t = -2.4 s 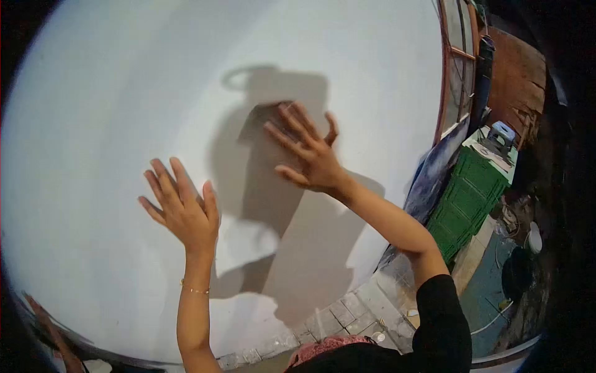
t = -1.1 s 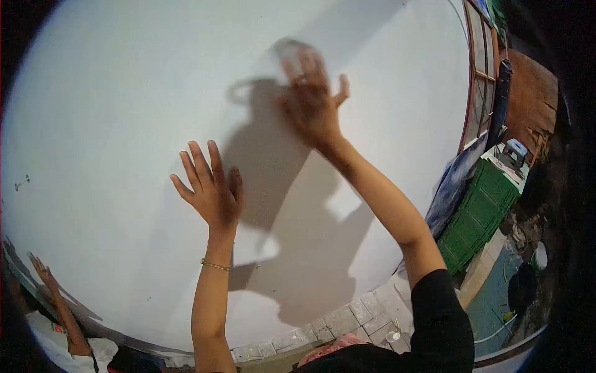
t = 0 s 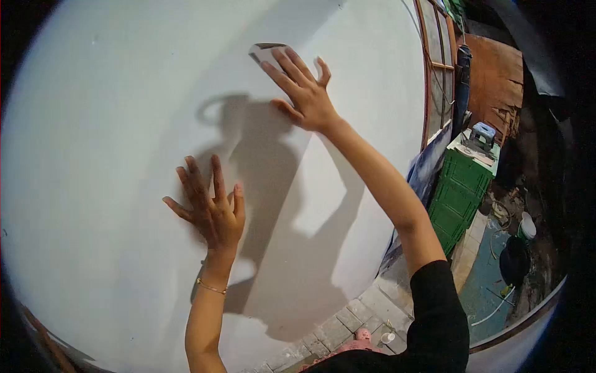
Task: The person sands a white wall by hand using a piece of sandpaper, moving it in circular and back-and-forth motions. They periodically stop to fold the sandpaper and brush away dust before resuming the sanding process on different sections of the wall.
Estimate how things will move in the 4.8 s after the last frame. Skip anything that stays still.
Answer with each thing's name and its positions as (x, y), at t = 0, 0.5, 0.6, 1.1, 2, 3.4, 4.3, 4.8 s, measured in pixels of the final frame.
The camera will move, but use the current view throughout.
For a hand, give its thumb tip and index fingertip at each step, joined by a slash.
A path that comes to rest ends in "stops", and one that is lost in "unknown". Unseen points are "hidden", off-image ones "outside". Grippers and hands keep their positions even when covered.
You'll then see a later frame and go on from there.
folded piece of sandpaper: (271, 56) (363, 12) (341, 17) (386, 59) (370, 125) (322, 122) (249, 158) (207, 165)
left hand: (235, 185)/(215, 157) (271, 136)/(251, 110) (277, 125)/(256, 100) (326, 110)/(312, 87) (326, 143)/(320, 118) (288, 180)/(268, 162) (178, 233)/(148, 221) (176, 237)/(147, 225)
right hand: (279, 91)/(278, 57) (344, 31)/(348, 10) (334, 50)/(334, 23) (380, 81)/(381, 63) (375, 145)/(372, 124) (322, 149)/(322, 127) (245, 196)/(240, 168) (212, 204)/(204, 175)

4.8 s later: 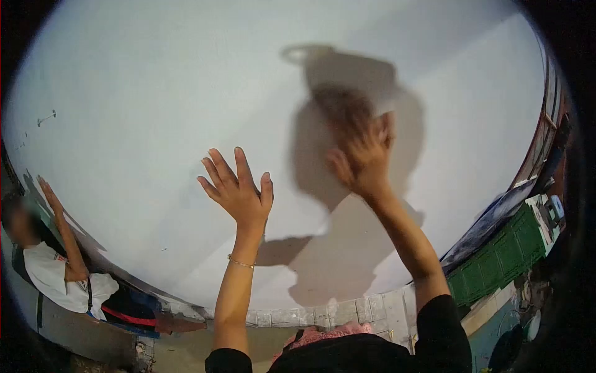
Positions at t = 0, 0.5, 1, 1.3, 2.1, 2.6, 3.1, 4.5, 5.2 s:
folded piece of sandpaper: (341, 104) (344, 150) (312, 224) (296, 234) (309, 231) (323, 190) (326, 232) (339, 269) (329, 268)
left hand: (264, 171)/(234, 147) (260, 181)/(233, 158) (272, 224)/(250, 208) (268, 226)/(249, 211) (262, 228)/(241, 214) (259, 231)/(238, 216) (291, 245)/(279, 222) (321, 260)/(323, 253) (314, 259)/(301, 263)
right hand: (328, 151)/(333, 115) (331, 189)/(328, 168) (315, 236)/(305, 223) (297, 253)/(286, 240) (306, 252)/(305, 233) (328, 207)/(321, 202) (343, 241)/(335, 235) (345, 265)/(339, 256) (331, 295)/(327, 252)

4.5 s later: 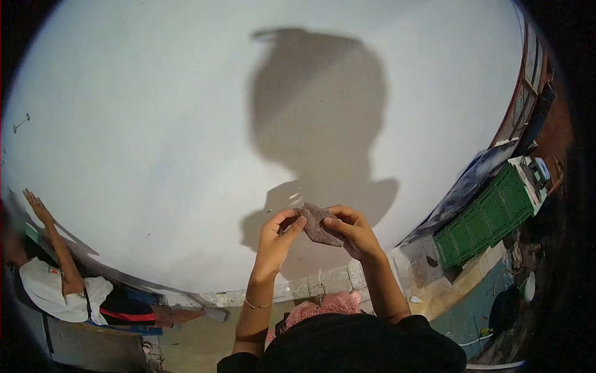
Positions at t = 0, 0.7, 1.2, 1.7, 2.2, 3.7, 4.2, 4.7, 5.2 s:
folded piece of sandpaper: (321, 226) (309, 223) (310, 224) (305, 216) (328, 192) (315, 146) (363, 142) (322, 103) (288, 31)
left hand: (301, 217)/(302, 211) (293, 216)/(281, 223) (293, 217)/(284, 211) (287, 214)/(273, 202) (291, 203)/(277, 190) (238, 137)/(226, 109) (247, 134)/(226, 110) (236, 105)/(213, 77) (218, 91)/(186, 66)
right hand: (327, 220)/(320, 213) (316, 251)/(306, 207) (314, 220)/(304, 214) (316, 217)/(307, 201) (337, 196)/(336, 182) (305, 165)/(314, 134) (331, 162)/(347, 136) (306, 142)/(309, 109) (290, 56)/(280, 18)

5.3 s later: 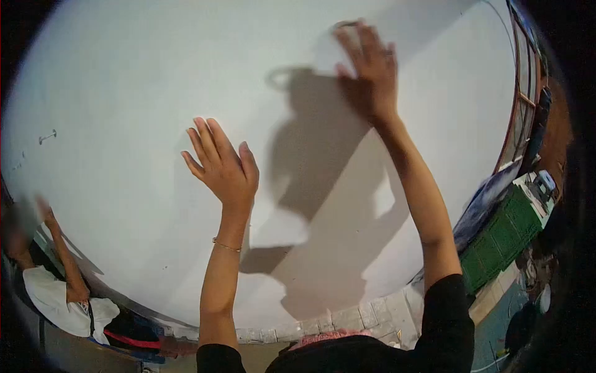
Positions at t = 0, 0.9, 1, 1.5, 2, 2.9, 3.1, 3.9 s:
folded piece of sandpaper: (354, 37) (346, 96) (357, 77) (353, 65) (298, 96) (243, 50) (267, 29) (277, 14)
left hand: (240, 143)/(209, 120) (265, 153)/(243, 124) (266, 155)/(245, 126) (263, 165)/(249, 139) (255, 172)/(241, 147) (249, 177)/(234, 153) stops
right hand: (336, 68)/(341, 33) (336, 114)/(346, 78) (331, 111)/(340, 73) (319, 98)/(331, 66) (287, 120)/(289, 83) (228, 91)/(227, 48) (243, 64)/(251, 21) (242, 62)/(264, 15)

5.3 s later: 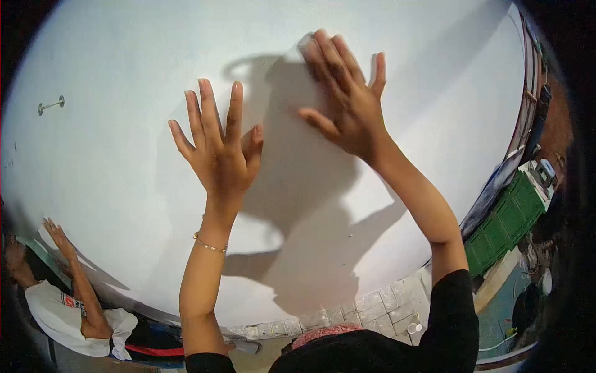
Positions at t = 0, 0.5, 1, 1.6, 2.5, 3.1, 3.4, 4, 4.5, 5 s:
folded piece of sandpaper: (323, 53) (241, 68) (217, 66) (272, 79) (354, 77) (368, 164) (405, 130) (401, 99) (377, 119) (304, 79)
left hand: (259, 122)/(238, 84) (222, 127)/(181, 104) (221, 130)/(179, 109) unknown
right hand: (290, 126)/(299, 61) (236, 133)/(213, 74) (215, 138)/(189, 74) (257, 140)/(248, 85) (360, 95)/(353, 80) (397, 159)/(375, 151) (398, 153)/(405, 128) (385, 125)/(388, 91) (370, 142)/(360, 120) (306, 111)/(298, 78)

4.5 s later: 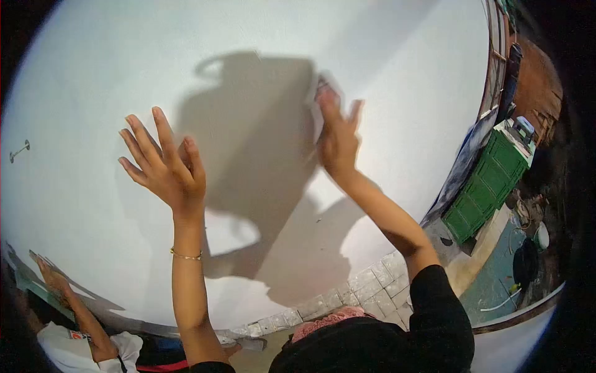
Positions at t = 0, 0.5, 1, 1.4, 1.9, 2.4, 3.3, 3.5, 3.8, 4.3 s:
folded piece of sandpaper: (327, 98) (239, 71) (227, 27) (199, 9) (152, 51) (131, 54) (98, 125) (95, 150) (96, 146) (113, 78)
right hand: (324, 123)/(308, 102) (247, 103)/(231, 72) (226, 69)/(214, 29) (187, 62)/(171, 23) (185, 90)/(145, 73) (166, 103)/(124, 86) (117, 163)/(95, 136) (116, 177)/(92, 155) (117, 179)/(93, 152) (110, 149)/(96, 114)

